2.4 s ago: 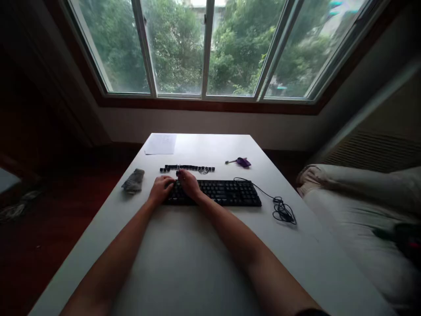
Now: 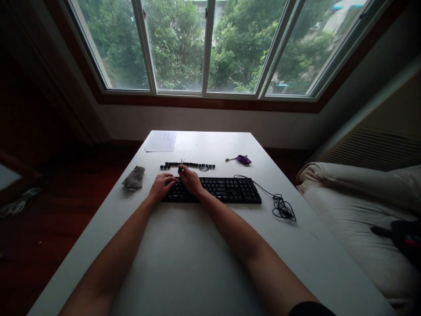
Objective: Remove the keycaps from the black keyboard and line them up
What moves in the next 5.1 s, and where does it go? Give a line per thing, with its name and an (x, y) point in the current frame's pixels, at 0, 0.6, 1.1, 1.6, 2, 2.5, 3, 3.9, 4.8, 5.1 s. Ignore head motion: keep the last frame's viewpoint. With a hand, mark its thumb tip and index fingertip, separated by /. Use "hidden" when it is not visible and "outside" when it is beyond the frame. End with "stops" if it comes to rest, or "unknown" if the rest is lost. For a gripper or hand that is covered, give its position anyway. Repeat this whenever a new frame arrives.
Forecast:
black keycap: hidden hidden hidden hidden hidden hidden hidden (176, 177) (167, 174) (164, 171)
left hand: (175, 182)/(176, 180) (175, 182)/(177, 180) (176, 183)/(177, 181) (175, 183)/(176, 181) (175, 183)/(177, 179) (175, 183)/(176, 181) (175, 183)/(176, 181) (174, 181)/(177, 178) (167, 177)/(170, 172) (164, 172)/(165, 167)
right hand: (180, 174)/(179, 167) (181, 171)/(179, 169) (179, 173)/(177, 171) (178, 176)/(177, 175) (174, 177)/(174, 175) (181, 175)/(182, 176) (184, 172)/(184, 174) (180, 175)/(180, 175) stops

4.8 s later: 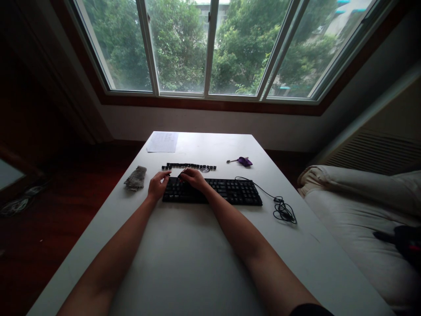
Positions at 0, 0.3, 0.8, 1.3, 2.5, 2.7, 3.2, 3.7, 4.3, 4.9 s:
left hand: (168, 177)/(172, 172) (166, 173)/(167, 168) (173, 169)/(175, 166) (174, 169)/(177, 166) (173, 168)/(173, 165) (170, 169)/(172, 167) (173, 179)/(175, 177) (183, 195)/(183, 180) (182, 192)/(181, 181) (181, 186)/(182, 180)
right hand: (181, 176)/(181, 177) (181, 176)/(181, 177) (182, 176)/(181, 177) (182, 176)/(180, 176) (181, 176)/(181, 177) (181, 176)/(181, 177) (188, 169)/(187, 170) (182, 175)/(182, 176) (188, 175)/(189, 175) (186, 176)/(186, 176)

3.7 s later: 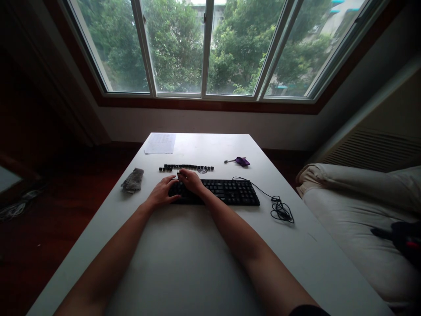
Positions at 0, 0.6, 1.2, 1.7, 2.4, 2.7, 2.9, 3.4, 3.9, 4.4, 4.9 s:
wire keycap puller: (180, 173) (184, 176) (182, 175) (180, 175) (182, 173) (184, 167) (182, 178) (177, 173) (171, 165) (173, 161) (190, 168)
black keycap: hidden hidden hidden hidden hidden hidden (182, 181) (177, 176) (174, 170) stops
left hand: (180, 197)/(180, 181) (179, 194)/(178, 182) (178, 187)/(179, 182) (179, 188)/(180, 184) (182, 190)/(181, 184) (177, 186)/(177, 181) (171, 184)/(173, 181) (171, 184)/(173, 183) (170, 184)/(173, 182) (170, 184)/(173, 182) (180, 188)/(182, 185)
right hand: (179, 176)/(179, 177) (185, 177)/(186, 176) (182, 177)/(183, 177) (181, 182)/(183, 182) (182, 179)/(181, 179) (186, 174)/(185, 176) (183, 185)/(181, 182) (179, 178)/(177, 174) (175, 170)/(174, 166) (175, 166)/(175, 165) (190, 168)/(189, 171)

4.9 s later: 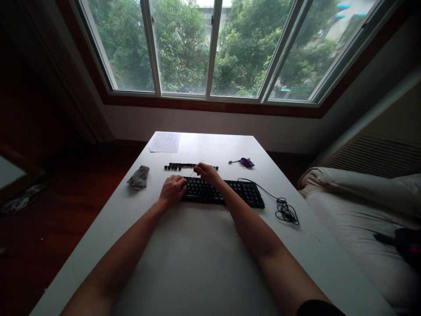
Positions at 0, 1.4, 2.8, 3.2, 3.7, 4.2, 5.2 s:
wire keycap puller: (197, 168) (197, 173) (191, 179) (197, 173) (189, 180) (183, 166) (195, 159)
black keycap: hidden hidden hidden hidden (190, 185) (183, 169) (183, 169)
right hand: (196, 168)/(195, 170) (197, 176)/(197, 176) (190, 184)/(192, 183) (197, 178)/(197, 174) (190, 188)/(188, 182) (186, 171)/(186, 167) (195, 162)/(193, 166)

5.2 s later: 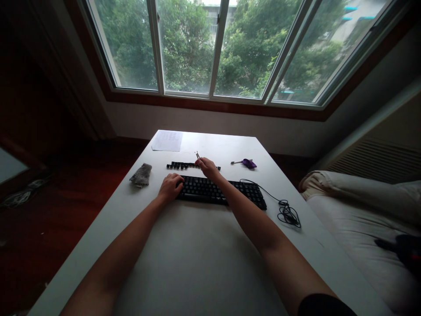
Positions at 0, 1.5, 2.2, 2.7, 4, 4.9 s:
wire keycap puller: (199, 158) (184, 164) (195, 162) (203, 169) (201, 173) (197, 177)
left hand: (182, 184)/(184, 182) (182, 184)/(184, 182) (182, 184)/(185, 182) (182, 184)/(185, 183) (188, 186)/(189, 181) (192, 186)/(194, 182)
right hand: (199, 161)/(196, 165) (185, 168)/(185, 165) (196, 163)/(194, 169) (202, 173)/(201, 172) (199, 178)/(199, 178) (196, 182)/(195, 181)

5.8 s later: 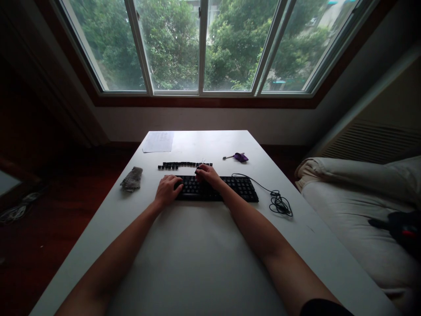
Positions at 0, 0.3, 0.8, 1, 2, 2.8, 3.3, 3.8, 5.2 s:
black keycap: (182, 183) (183, 182) (178, 167) stops
left hand: (182, 185)/(183, 181) (184, 186)/(184, 183) (179, 169)/(179, 167) (180, 167)/(180, 165) (179, 169)/(178, 166) (180, 168)/(181, 166) (179, 168)/(180, 165) (186, 182)/(187, 178) (191, 198)/(189, 182)

